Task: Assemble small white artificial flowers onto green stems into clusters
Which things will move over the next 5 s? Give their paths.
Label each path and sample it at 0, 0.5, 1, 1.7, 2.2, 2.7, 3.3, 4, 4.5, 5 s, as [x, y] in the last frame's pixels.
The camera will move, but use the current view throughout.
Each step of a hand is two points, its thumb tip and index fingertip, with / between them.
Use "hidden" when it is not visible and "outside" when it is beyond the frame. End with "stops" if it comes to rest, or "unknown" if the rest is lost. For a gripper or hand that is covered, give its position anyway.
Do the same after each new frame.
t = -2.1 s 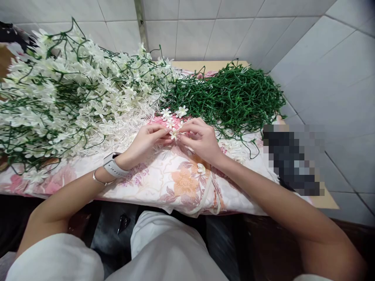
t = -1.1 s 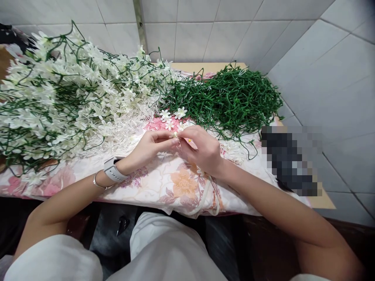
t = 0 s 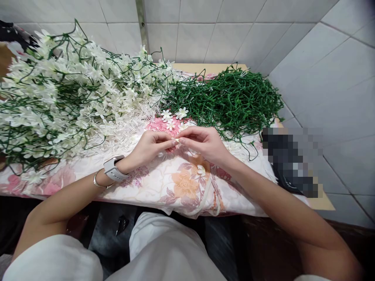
small white artificial flower: [177, 140] [178, 140] [178, 137] [170, 127] [170, 127] [170, 128] [177, 134] [179, 142] [177, 144] [170, 125]
thin green plastic stem: hidden hidden hidden hidden [229, 95] [240, 90] [183, 131] [182, 139] [178, 143] [179, 127]
left hand: [178, 142]/[175, 149] [179, 142]/[177, 149] [178, 141]/[175, 150] [172, 133]/[167, 145] [173, 134]/[168, 146] [174, 135]/[170, 147] [178, 139]/[173, 149] [178, 144]/[171, 153] [178, 148]/[171, 157] [172, 133]/[167, 143]
right hand: [180, 140]/[178, 138] [178, 141]/[178, 138] [185, 132]/[183, 133] [202, 117]/[200, 117] [238, 88]/[242, 91] [264, 78]/[259, 77] [185, 135]/[182, 130] [182, 141]/[184, 143] [180, 146]/[182, 149] [189, 134]/[188, 124]

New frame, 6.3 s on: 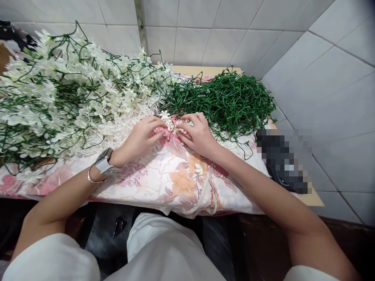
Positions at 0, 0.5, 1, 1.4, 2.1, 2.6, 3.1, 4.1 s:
thin green plastic stem: [173, 130] [173, 130] [172, 130] [172, 130] [172, 130] [172, 130] [171, 125] [170, 118]
small white artificial flower: hidden [169, 125] [168, 127] [165, 128] [172, 137] [174, 139] [173, 136] [157, 116]
left hand: [165, 131]/[169, 130] [164, 132]/[168, 133] [169, 131]/[165, 133] [167, 129]/[162, 132] [172, 137]/[169, 142] [175, 137]/[171, 140] [176, 136]/[177, 145] [159, 118]/[159, 126]
right hand: [180, 132]/[177, 131] [188, 125]/[184, 125] [172, 142]/[171, 139] [172, 150]/[170, 152] [180, 137]/[177, 138] [178, 138]/[176, 139] [177, 144]/[176, 134] [177, 122]/[176, 125]

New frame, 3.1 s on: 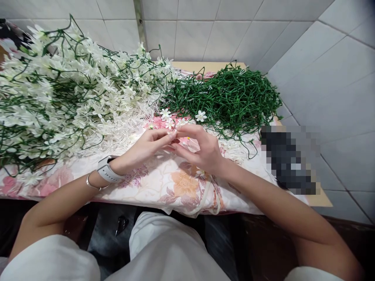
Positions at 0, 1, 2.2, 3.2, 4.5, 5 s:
thin green plastic stem: [172, 124] [171, 117] [172, 142] [173, 144] [159, 96] [187, 101]
small white artificial flower: [175, 135] [157, 115] [172, 136] [173, 147] [147, 86] [178, 87]
left hand: [178, 135]/[178, 145] [159, 117]/[159, 125] [171, 137]/[171, 144] [174, 146]/[170, 152] [145, 77]/[145, 85] [173, 79]/[175, 91]
right hand: [178, 144]/[178, 133] [178, 120]/[178, 123] [179, 136]/[177, 138] [175, 144]/[175, 148] [202, 114]/[197, 117] [181, 131]/[181, 130]

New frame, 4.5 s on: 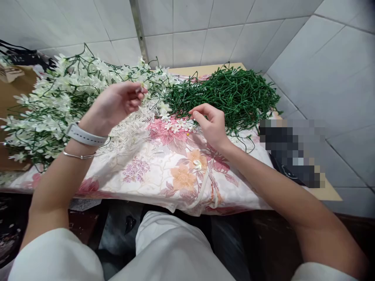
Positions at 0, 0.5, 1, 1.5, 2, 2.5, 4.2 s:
thin green plastic stem: [154, 100] [177, 102] hidden hidden hidden hidden hidden
small white artificial flower: [145, 93] [170, 91] hidden hidden hidden hidden hidden
small white artificial flower: hidden hidden hidden [168, 119] [174, 127] [175, 127] [172, 125]
left hand: [142, 86]/[142, 92] [164, 85]/[166, 94] unknown
right hand: [195, 114]/[191, 116] [177, 129]/[177, 129] [192, 113]/[190, 117] [177, 135]/[171, 135] [182, 127]/[181, 128] [180, 130]/[180, 132] [232, 86]/[233, 87]

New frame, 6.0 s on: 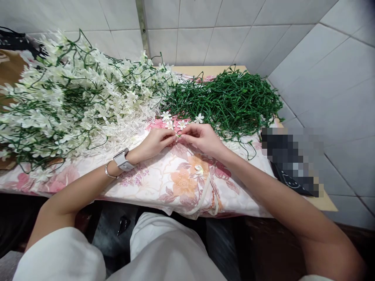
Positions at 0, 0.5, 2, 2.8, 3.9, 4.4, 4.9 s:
small white artificial flower: [177, 137] [177, 138] [171, 145] stops
thin green plastic stem: [179, 136] [179, 138] [175, 136] [183, 145] stops
small white artificial flower: hidden hidden hidden [167, 119] [176, 130] [178, 131] [181, 129]
left hand: [177, 138]/[175, 144] [179, 139]/[175, 147] [171, 136]/[170, 137] [168, 126]/[167, 126] [173, 135]/[171, 135] [179, 135]/[174, 136] [181, 133]/[182, 132]
right hand: [180, 137]/[181, 137] [179, 139]/[180, 140] [176, 140]/[175, 139] [188, 126]/[183, 125] [185, 130]/[178, 131] [183, 130]/[179, 134] [187, 130]/[185, 130]

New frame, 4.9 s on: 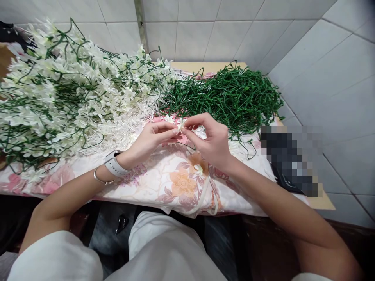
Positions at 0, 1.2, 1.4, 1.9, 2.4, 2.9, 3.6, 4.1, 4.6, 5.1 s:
small white artificial flower: [170, 144] [170, 144] [170, 144] [178, 156] [173, 156] [172, 155] [169, 157] hidden hidden hidden
thin green plastic stem: [186, 145] [186, 145] [187, 141] [189, 147] [185, 148] [184, 150] [178, 154] hidden hidden hidden
small white artificial flower: [180, 127] [177, 133] [174, 130] [172, 132] [173, 136] [174, 140] [174, 142] hidden hidden hidden
left hand: [181, 131]/[181, 131] [184, 137]/[185, 138] [179, 131]/[177, 138] [176, 134]/[168, 143] [175, 137]/[168, 146] [173, 141]/[171, 146] [170, 142]/[168, 148] unknown
right hand: [186, 129]/[185, 129] [180, 131]/[182, 134] [187, 126]/[189, 129] [189, 131]/[187, 134] [186, 133]/[185, 136] [180, 139]/[178, 142] [179, 142]/[177, 146] [190, 129]/[191, 121] [188, 127]/[185, 129] [170, 143]/[168, 146]

